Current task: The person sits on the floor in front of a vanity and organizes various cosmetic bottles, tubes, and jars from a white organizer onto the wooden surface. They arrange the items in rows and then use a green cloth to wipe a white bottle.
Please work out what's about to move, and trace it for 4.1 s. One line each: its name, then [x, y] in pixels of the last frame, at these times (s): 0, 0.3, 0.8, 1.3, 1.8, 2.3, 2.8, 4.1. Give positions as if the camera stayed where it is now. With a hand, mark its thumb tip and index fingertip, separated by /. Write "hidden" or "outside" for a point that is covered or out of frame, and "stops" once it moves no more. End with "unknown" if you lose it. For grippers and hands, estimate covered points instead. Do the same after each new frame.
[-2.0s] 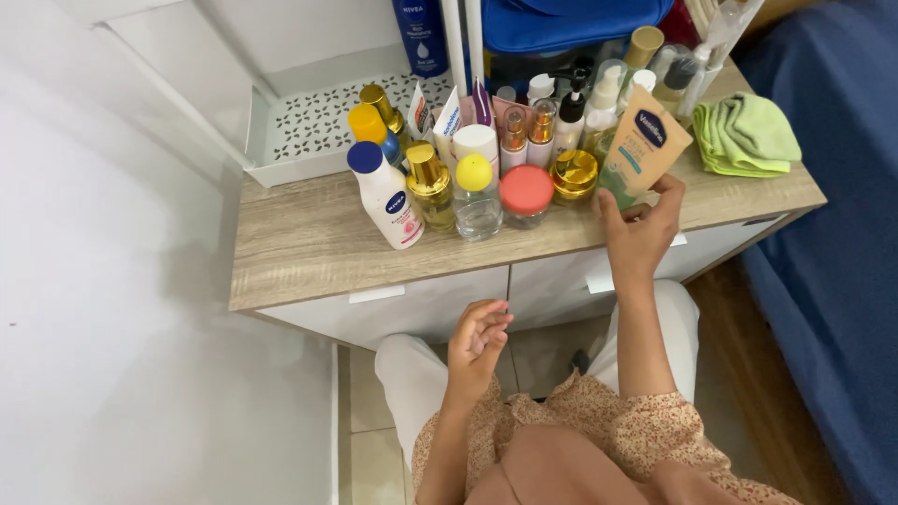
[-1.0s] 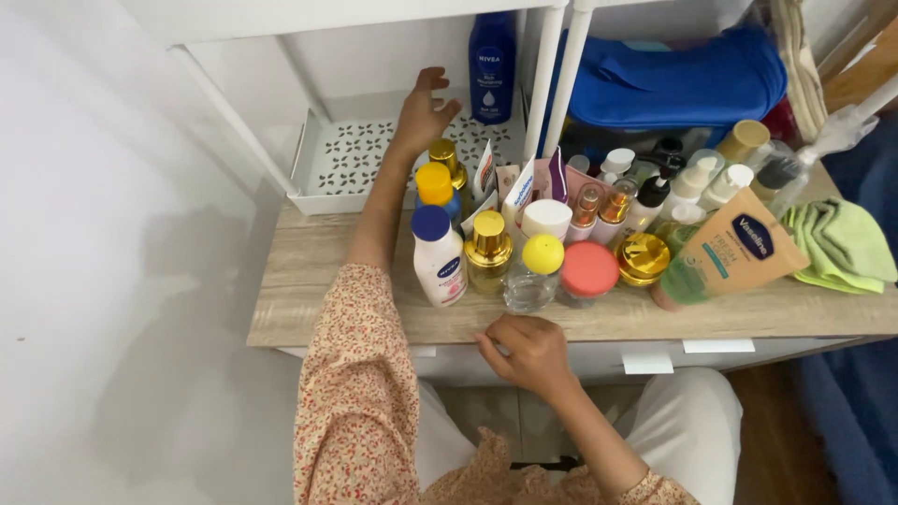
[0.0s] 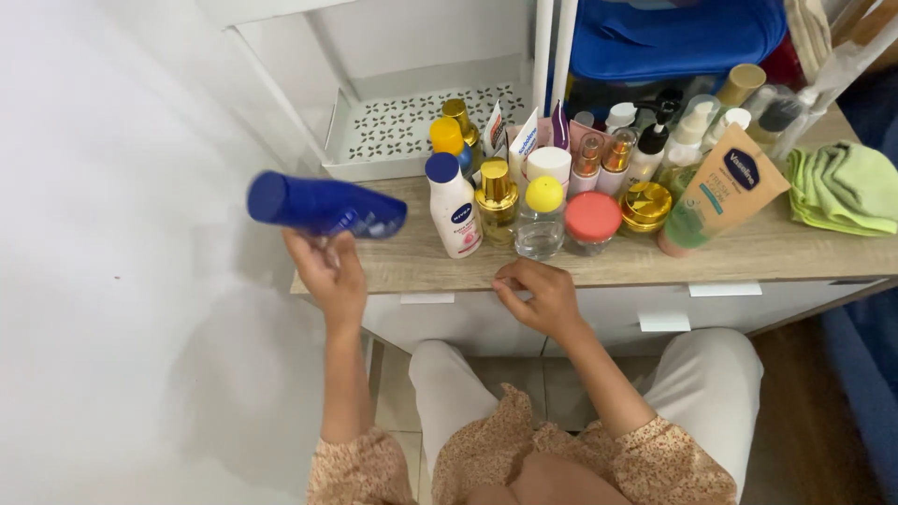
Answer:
dark blue Nivea bottle: [330, 208] [497, 309] [842, 280] [791, 195] [778, 221] stops
light green cloth: [845, 189] [845, 189] [845, 189] [845, 189] [852, 196] [776, 315] [561, 352] [551, 350]
left hand: [351, 232]/[306, 206] [489, 328]/[475, 286] [572, 312]/[570, 285] [567, 308]/[568, 289] [567, 308]/[566, 290] [574, 324]/[569, 306] [546, 358]/[542, 326] [541, 369]/[535, 338]
right hand: [497, 286]/[505, 278] [515, 346]/[528, 295] [762, 284]/[814, 275] [737, 245]/[771, 218] [793, 219]/[875, 191] [765, 341]/[801, 346] [570, 390]/[594, 341] [553, 405]/[548, 389]

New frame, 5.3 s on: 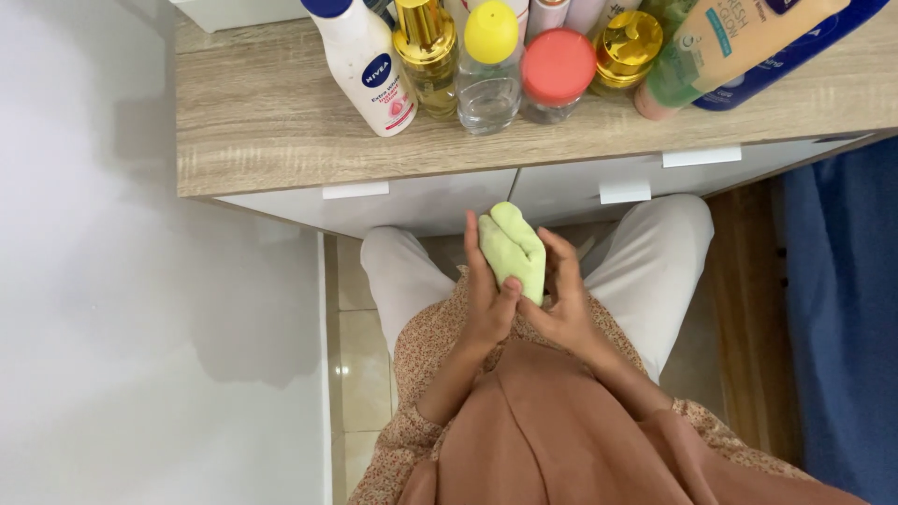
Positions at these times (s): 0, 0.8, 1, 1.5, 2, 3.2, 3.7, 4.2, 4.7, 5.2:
light green cloth: [512, 252] [539, 256] [539, 270] [535, 277] [542, 289] [579, 249] [557, 269] [553, 246] [524, 265] [548, 257]
white Nivea lotion bottle: [366, 67] [366, 67] [366, 67] [366, 67] [366, 67] [368, 91] [478, 254] [509, 259] [508, 245] [501, 258]
left hand: [512, 280]/[469, 215] [514, 252]/[515, 225] [514, 260]/[529, 242] [554, 313]/[510, 207] [532, 263]/[496, 193] [401, 131]/[356, 111] [477, 270]/[470, 240] [502, 282]/[498, 234] [485, 281]/[496, 230] [468, 289]/[490, 232]
right hand: [516, 292]/[540, 233] [555, 249]/[572, 215] [581, 254]/[553, 222] [578, 271]/[521, 242] [573, 269]/[548, 239] [617, 239]/[598, 207] [584, 257]/[557, 224] [537, 266]/[564, 215] [506, 285]/[521, 239] [531, 271]/[547, 231]

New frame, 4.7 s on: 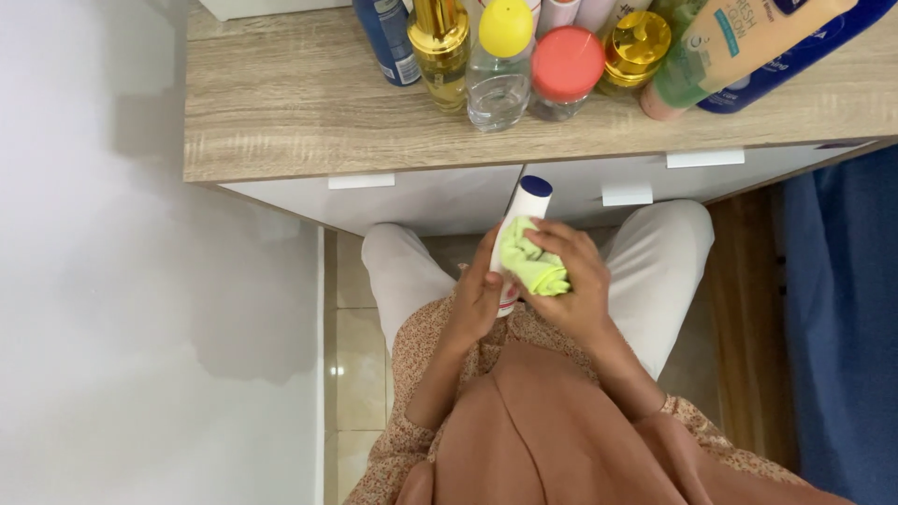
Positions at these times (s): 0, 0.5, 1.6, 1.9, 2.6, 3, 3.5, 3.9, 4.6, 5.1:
light green cloth: [533, 257] [557, 250] [496, 305] [510, 282] [525, 284] [499, 307] [555, 290] [507, 319] [488, 320] [508, 286]
white Nivea lotion bottle: [516, 238] [510, 250] [460, 233] [442, 238] [402, 238] [415, 241] [423, 233] [432, 230] [430, 230] [440, 233]
left hand: [494, 272]/[505, 225] [477, 279]/[499, 226] [442, 268]/[449, 223] [433, 272]/[435, 226] [400, 255]/[407, 229] [407, 262]/[440, 232] [411, 254]/[428, 216] [418, 252]/[443, 214] [413, 256]/[434, 213] [426, 262]/[443, 217]
right hand: [515, 277]/[531, 231] [539, 264]/[556, 225] [490, 322]/[485, 279] [503, 302]/[503, 258] [510, 301]/[519, 259] [490, 319]/[491, 279] [544, 309]/[545, 268] [500, 336]/[491, 298] [482, 338]/[472, 301] [494, 304]/[495, 264]

